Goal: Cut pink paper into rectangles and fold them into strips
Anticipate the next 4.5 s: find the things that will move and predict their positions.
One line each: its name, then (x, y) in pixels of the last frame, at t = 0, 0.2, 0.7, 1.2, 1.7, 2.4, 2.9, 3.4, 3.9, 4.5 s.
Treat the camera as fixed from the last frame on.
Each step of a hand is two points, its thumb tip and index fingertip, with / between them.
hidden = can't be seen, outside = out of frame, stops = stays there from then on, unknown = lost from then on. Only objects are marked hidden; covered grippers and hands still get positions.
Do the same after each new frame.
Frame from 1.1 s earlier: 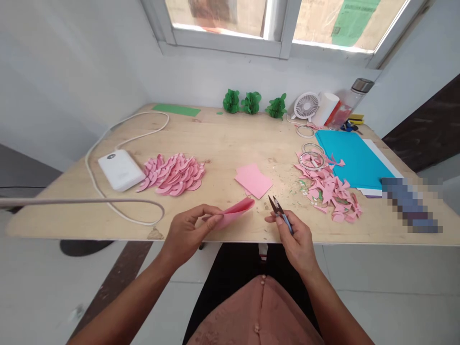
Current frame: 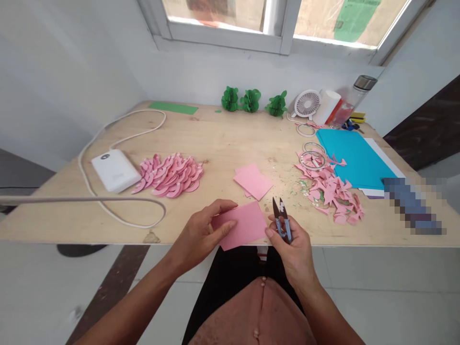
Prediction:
blue-handled thread snips: (282, 221) (281, 223) (286, 219) (283, 222) (277, 224) (281, 249) (274, 255) (270, 259) (265, 259) (266, 262)
pink paper piece: (241, 225) (241, 226) (251, 219) (248, 226) (247, 223) (238, 228) (238, 231) (245, 234) stops
left hand: (236, 222)/(236, 210) (237, 218)/(237, 214) (244, 217)/(252, 201) (241, 218)/(245, 215) (238, 218)/(243, 219) (244, 215)/(249, 211) (247, 217)/(251, 215) (245, 220)/(255, 217) (248, 246)/(262, 225) (247, 244)/(263, 226)
right hand: (267, 229)/(268, 219) (266, 230)/(268, 222) (272, 224)/(272, 218) (269, 225)/(270, 217) (268, 227)/(265, 222) (282, 254)/(280, 244) (274, 263)/(276, 248) (268, 266)/(270, 250) (266, 268)/(268, 254) (267, 271)/(268, 258)

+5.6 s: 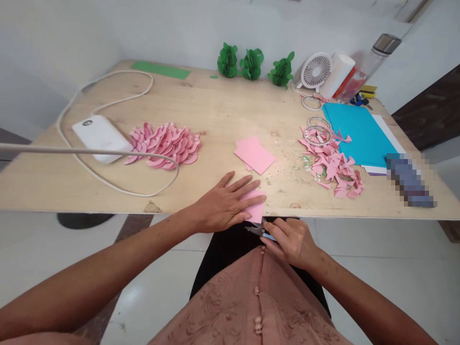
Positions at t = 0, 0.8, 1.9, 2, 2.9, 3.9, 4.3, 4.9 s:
blue-handled thread snips: (262, 233) (255, 241) (286, 224) (286, 223) (286, 226) (275, 224) (270, 227) (266, 226)
pink paper piece: (249, 207) (252, 206) (249, 203) (249, 203) (247, 203) (248, 203) (262, 202) (251, 201)
left hand: (250, 215)/(264, 199) (250, 214)/(265, 198) (247, 215)/(256, 184) (246, 214)/(255, 185) (244, 214)/(256, 191) (246, 214)/(258, 195) (263, 210)/(275, 190) (254, 194)/(265, 183)
right hand: (262, 239)/(263, 227) (256, 251)/(257, 239) (284, 229)/(285, 222) (284, 228)/(284, 221) (284, 232)/(285, 223) (276, 230)/(277, 221) (269, 234)/(271, 222) (266, 233)/(267, 222)

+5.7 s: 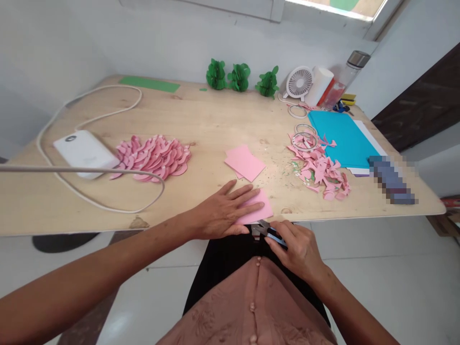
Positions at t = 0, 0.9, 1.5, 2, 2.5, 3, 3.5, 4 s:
blue-handled thread snips: (269, 232) (270, 231) (270, 231) (268, 233) (259, 234) (252, 235) (247, 234) (246, 236)
left hand: (247, 232)/(262, 207) (248, 210)/(262, 194) (248, 211)/(263, 197) (248, 211)/(262, 198) (248, 211)/(263, 198) (248, 212)/(263, 198) (249, 213)/(263, 199) (249, 207)/(262, 194)
right hand: (268, 238)/(269, 228) (268, 237)/(269, 224) (268, 236)/(267, 225) (266, 237)/(267, 228) (259, 237)/(260, 228) (250, 239)/(253, 230) (246, 240)/(248, 231) (245, 240)/(248, 233)

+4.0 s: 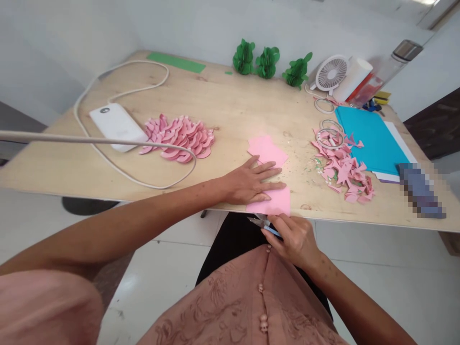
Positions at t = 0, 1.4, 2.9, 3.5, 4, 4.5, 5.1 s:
blue-handled thread snips: (265, 225) (320, 233) (328, 170) (333, 164) (329, 163) (329, 162) (329, 158)
pink paper piece: (272, 201) (272, 207) hidden (256, 176) (259, 177) (264, 180) (265, 179)
left hand: (269, 198)/(283, 187) (256, 216)/(266, 212) unknown
right hand: (264, 229)/(267, 223) (315, 236)/(316, 228) (319, 168)/(317, 166) (325, 165)/(323, 162) (321, 163)/(320, 161) (321, 161)/(320, 160) (319, 157)/(318, 157)

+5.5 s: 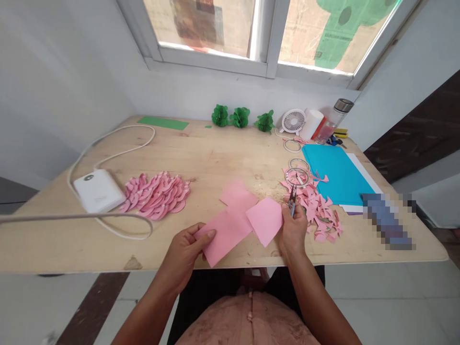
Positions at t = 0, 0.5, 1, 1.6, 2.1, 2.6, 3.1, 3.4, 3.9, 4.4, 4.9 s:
blue-handled thread snips: (293, 202) (290, 204) (275, 220) (271, 224) (274, 222) (277, 209) (273, 210) (271, 212) (278, 217) (301, 212) (302, 210)
pink paper piece: (226, 235) (226, 236) (226, 233) (227, 235) (240, 242) (252, 245) (251, 242) (251, 243) (252, 247) (275, 218) (278, 214)
pink paper piece: (265, 220) (260, 221) (247, 232) (246, 241) (245, 242) (252, 245) (251, 242) (251, 243) (252, 247) (275, 218) (278, 214)
left hand: (219, 232)/(218, 235) (224, 231)/(220, 241) (232, 231)/(232, 226) (237, 237)/(231, 213) (230, 226)/(236, 210) (252, 233)/(251, 211) (249, 234)/(251, 211) (249, 235)/(250, 211) (248, 237)/(248, 218) (234, 208)/(239, 196) (226, 200)/(224, 195)
right hand: (283, 204)/(284, 200) (281, 205)/(283, 201) (266, 218)/(266, 215) (262, 224)/(262, 220) (264, 225)/(264, 220) (269, 211)/(266, 207) (262, 214)/(261, 210) (261, 216)/(259, 212) (267, 219)/(267, 217) (292, 209)/(294, 203) (294, 206)/(296, 204)

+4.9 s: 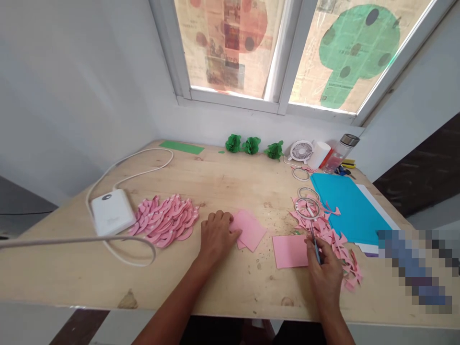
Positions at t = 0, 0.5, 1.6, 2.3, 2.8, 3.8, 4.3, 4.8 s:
blue-handled thread snips: (316, 247) (292, 238) (284, 238) (292, 242) (290, 255) (302, 257) (300, 254) (299, 254)
pink paper piece: (290, 251) (280, 254) (255, 265) stops
pink paper piece: (290, 251) (280, 254) (255, 265) stops
pink paper rectangle: (248, 230) (251, 236) (258, 244) (252, 246) (265, 256) (277, 260) (274, 258) (272, 259)
left hand: (235, 230)/(233, 224) (232, 228)/(234, 222) (260, 261)/(258, 253) (247, 253)/(244, 252) (256, 268)/(258, 268) (238, 249)/(239, 254) (240, 248)/(239, 251) (236, 244)/(237, 249)
right hand: (307, 242)/(309, 239) (284, 235)/(282, 234) (270, 238)/(268, 236) (281, 246)/(280, 240) (276, 259)/(278, 254) (289, 260)/(292, 260) (287, 258)/(290, 257) (285, 259)/(289, 258)

